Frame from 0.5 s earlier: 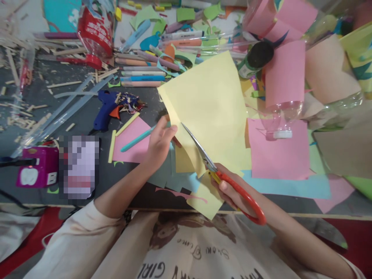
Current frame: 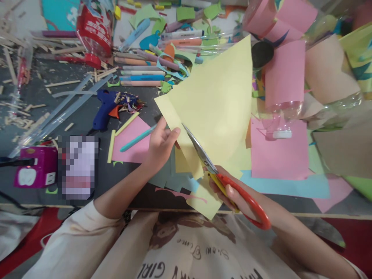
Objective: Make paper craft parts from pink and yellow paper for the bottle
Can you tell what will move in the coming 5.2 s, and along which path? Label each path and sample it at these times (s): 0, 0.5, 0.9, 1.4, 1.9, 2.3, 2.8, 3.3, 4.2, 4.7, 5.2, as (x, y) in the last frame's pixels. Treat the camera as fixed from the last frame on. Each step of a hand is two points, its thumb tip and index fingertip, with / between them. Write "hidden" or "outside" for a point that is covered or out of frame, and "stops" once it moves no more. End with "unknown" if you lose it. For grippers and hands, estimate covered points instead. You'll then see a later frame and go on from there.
scissors with red and yellow handles: (215, 171) (213, 171) (212, 171) (212, 170) (212, 170) (212, 170) (214, 174) (211, 171) hidden hidden (222, 162)
large yellow paper sheet: (214, 107) (219, 113) (219, 117) (216, 129) (216, 131) (215, 134) (222, 134) (217, 142) (218, 143) (217, 159) (217, 159)
yellow paper strip: hidden hidden hidden hidden hidden hidden (187, 151) (187, 157) (188, 161) (188, 161) (187, 149)
left hand: (183, 127)/(180, 117) (184, 127)/(180, 115) (179, 127)/(178, 118) (180, 126)/(179, 120) (184, 130)/(184, 123) (182, 130)/(184, 124) (182, 129)/(181, 123) (184, 131)/(187, 120) (181, 129)/(180, 137) (182, 130)/(180, 138) (178, 124)/(171, 133)

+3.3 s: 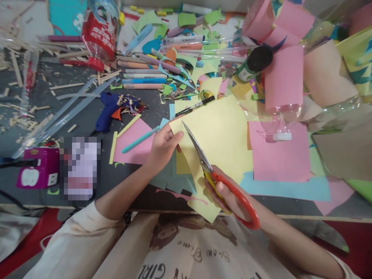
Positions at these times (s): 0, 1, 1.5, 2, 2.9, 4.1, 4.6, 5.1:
scissors with red and yellow handles: (212, 173) hidden hidden (223, 163) (257, 141) stops
large yellow paper sheet: (217, 143) (219, 145) (219, 161) stops
yellow paper strip: (188, 158) (189, 162) (189, 163) (188, 151) (198, 148) (216, 134) (223, 148) (225, 145)
left hand: (185, 133)/(188, 122) (182, 131)/(181, 139) (183, 132)/(181, 139) (179, 126)/(172, 135) (185, 130)/(181, 132) (179, 122)/(179, 120) (201, 149)/(198, 138) (200, 144)/(192, 138)

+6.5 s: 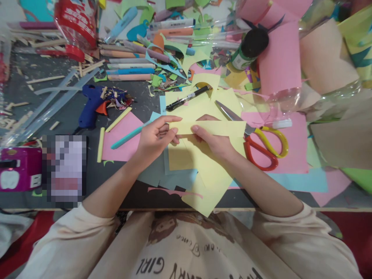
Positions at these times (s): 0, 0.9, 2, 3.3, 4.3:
left hand: (178, 130)/(181, 121) (178, 128)/(179, 121) (174, 123)/(167, 115) (180, 127)/(184, 126) (176, 127)/(174, 112)

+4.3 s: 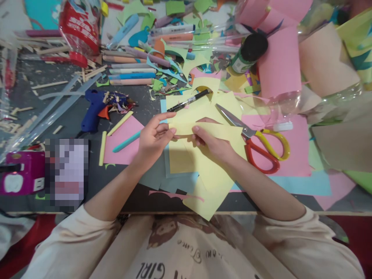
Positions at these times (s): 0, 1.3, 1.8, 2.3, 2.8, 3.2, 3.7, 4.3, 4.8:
yellow paper strip: (206, 129) (207, 129) (207, 129) (206, 129) (208, 128) (207, 127) (207, 128) (199, 129) (178, 135)
left hand: (177, 130)/(175, 115) (176, 127)/(175, 124) (178, 127)/(172, 128) (178, 126)/(173, 130) (173, 127)/(176, 127) (172, 127)/(177, 124) (180, 128)/(180, 123) (178, 125)/(173, 132) (183, 130)/(180, 131)
right hand: (192, 125)/(194, 133) (194, 124)/(194, 131) (195, 123)/(197, 132) (195, 123)/(198, 132) (195, 122)/(200, 130) (196, 122)/(199, 130) (195, 124)/(198, 132) (201, 131)/(199, 130) (193, 129)/(194, 132)

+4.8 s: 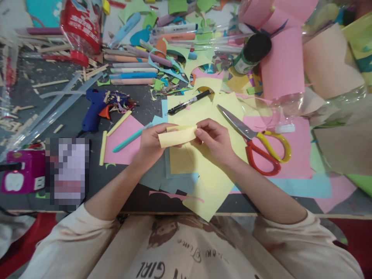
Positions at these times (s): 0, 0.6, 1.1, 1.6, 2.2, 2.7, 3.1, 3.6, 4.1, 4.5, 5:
yellow paper strip: (179, 136) (186, 129) (186, 131) (186, 131) (186, 132) (186, 132) (188, 134) (192, 140) stops
left hand: (184, 131)/(181, 131) (176, 128)/(177, 121) (181, 130)/(178, 125) (179, 130)/(180, 125) (180, 131)/(179, 120) (179, 129)/(175, 121) (180, 130)/(177, 122) (191, 149)/(195, 128) (182, 139)/(188, 133) (186, 139)/(186, 124) (190, 141)/(190, 143)
right hand: (194, 130)/(195, 133) (197, 126)/(200, 133) (198, 124)/(201, 129) (203, 130)/(204, 124) (197, 136)/(199, 137) (198, 134)/(199, 130) (198, 137)/(202, 136) (194, 147)/(195, 152) (199, 134)/(204, 130) (195, 138)/(203, 142) (198, 139)/(201, 144)

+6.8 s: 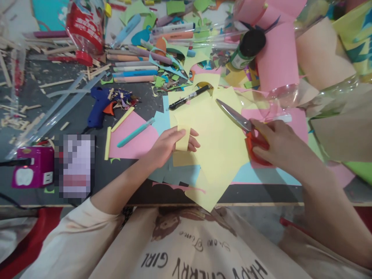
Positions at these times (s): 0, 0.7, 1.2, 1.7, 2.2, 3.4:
scissors with red and yellow handles: (253, 130) (254, 132) (255, 151) (237, 163) (231, 159) (229, 159)
left hand: (189, 130)/(195, 137) (187, 128)/(194, 138) (185, 127)/(194, 138) (189, 130)/(191, 145) (192, 134)/(194, 148) (193, 135)/(193, 149)
right hand: (255, 144)/(250, 121) (256, 142)/(248, 128) (253, 160)/(241, 156) (238, 173)/(222, 164) (229, 170)/(219, 165) (225, 169)/(217, 165)

